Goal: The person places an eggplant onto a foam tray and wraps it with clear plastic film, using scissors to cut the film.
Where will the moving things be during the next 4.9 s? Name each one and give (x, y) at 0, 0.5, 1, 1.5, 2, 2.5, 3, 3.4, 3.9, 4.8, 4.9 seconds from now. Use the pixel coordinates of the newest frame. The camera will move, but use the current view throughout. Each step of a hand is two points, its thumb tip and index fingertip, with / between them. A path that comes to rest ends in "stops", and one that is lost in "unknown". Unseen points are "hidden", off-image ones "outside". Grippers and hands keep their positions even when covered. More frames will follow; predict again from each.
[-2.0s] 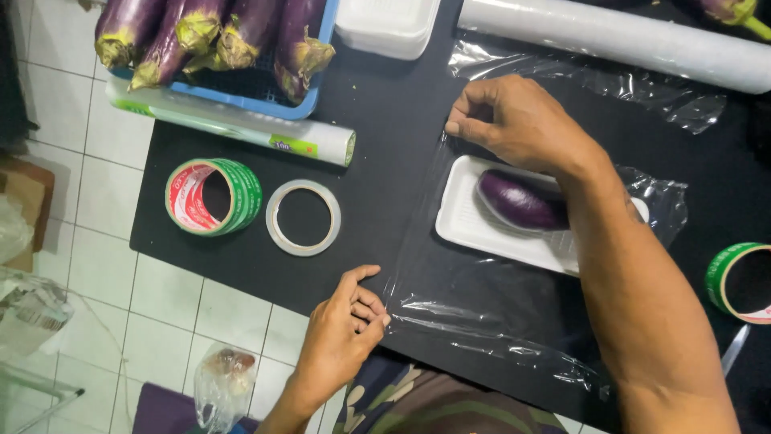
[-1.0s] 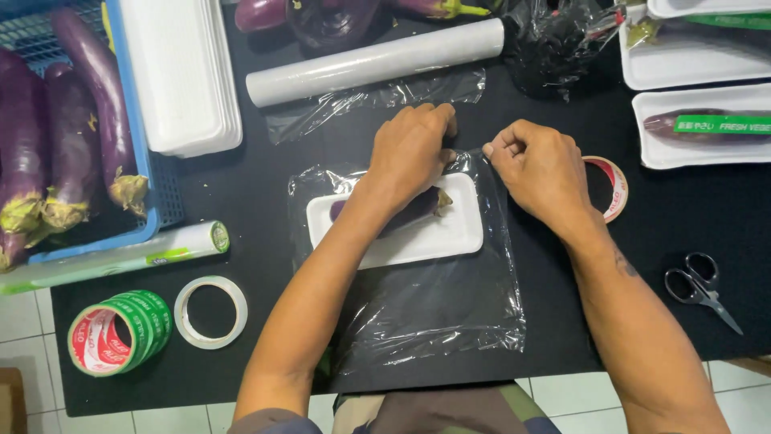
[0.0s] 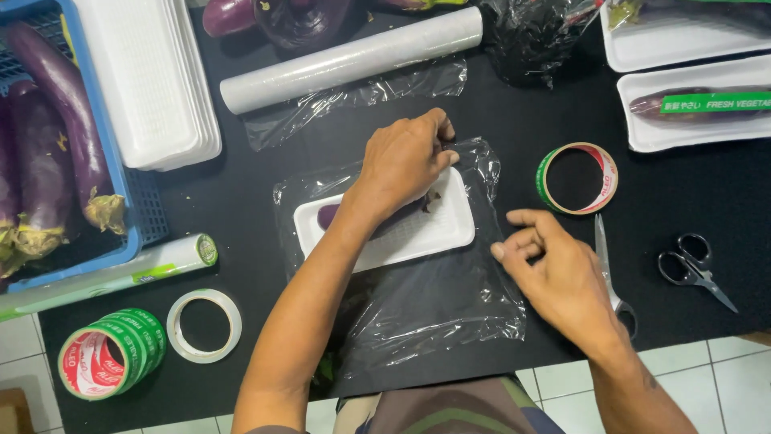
white foam tray: (384, 222) (384, 222) (384, 222) (387, 223) (397, 213) stops
left hand: (447, 159)/(446, 143) (483, 141)/(473, 148) (368, 161)/(358, 159) (316, 249)/(300, 243) (318, 236)/(308, 232) (361, 261)/(318, 208) (361, 263)/(320, 204) (351, 261)/(304, 211) (306, 219)/(292, 181) (337, 166)/(338, 146) (355, 170)/(354, 149)
right hand: (501, 250)/(509, 220) (521, 329)/(520, 334) (554, 332)/(552, 318) (469, 217)/(471, 209) (474, 210)/(478, 205) (409, 227)/(408, 188) (405, 233)/(398, 202) (485, 195)/(490, 197) (452, 164)/(448, 151) (409, 154)/(415, 152) (413, 152)/(417, 159)

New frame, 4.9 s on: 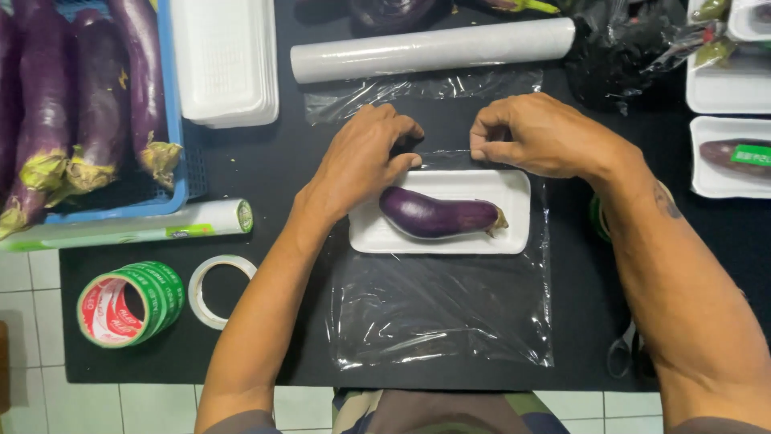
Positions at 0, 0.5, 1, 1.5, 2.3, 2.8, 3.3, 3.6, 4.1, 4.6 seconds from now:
left hand: (412, 161)/(416, 139) (409, 174)/(411, 168) (391, 184)/(392, 187) (383, 224)/(404, 187) (514, 187)/(522, 154) (535, 181)/(533, 177) (555, 175)/(551, 177) (554, 176)/(553, 180) stops
right hand: (477, 153)/(479, 161) (499, 169)/(494, 166) (506, 176)/(506, 185) (527, 228)/(515, 216) (550, 230)/(571, 216) (571, 210)/(573, 225) (556, 204)/(568, 188) (585, 195)/(573, 184) (576, 196)/(573, 157) (568, 198)/(561, 152)

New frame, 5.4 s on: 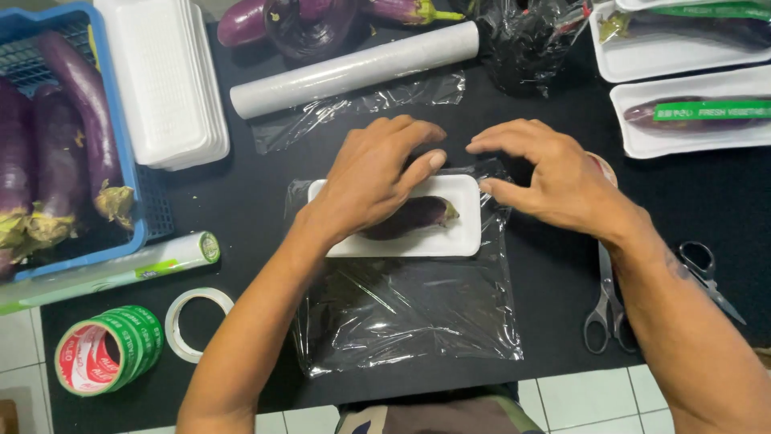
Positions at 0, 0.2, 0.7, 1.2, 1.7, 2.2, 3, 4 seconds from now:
left hand: (438, 154)/(440, 140) (394, 251)/(382, 184) (389, 248)/(374, 191) (293, 213)/(308, 199) (350, 245)/(339, 194) (387, 250)/(368, 202) (343, 388)/(332, 366) (309, 382)/(313, 390)
right hand: (484, 186)/(469, 151) (450, 185)/(441, 162) (449, 188)/(448, 190) (396, 234)/(384, 207) (396, 239)/(381, 206) (468, 159)/(460, 176) (523, 369)/(518, 346) (504, 372)/(503, 356)

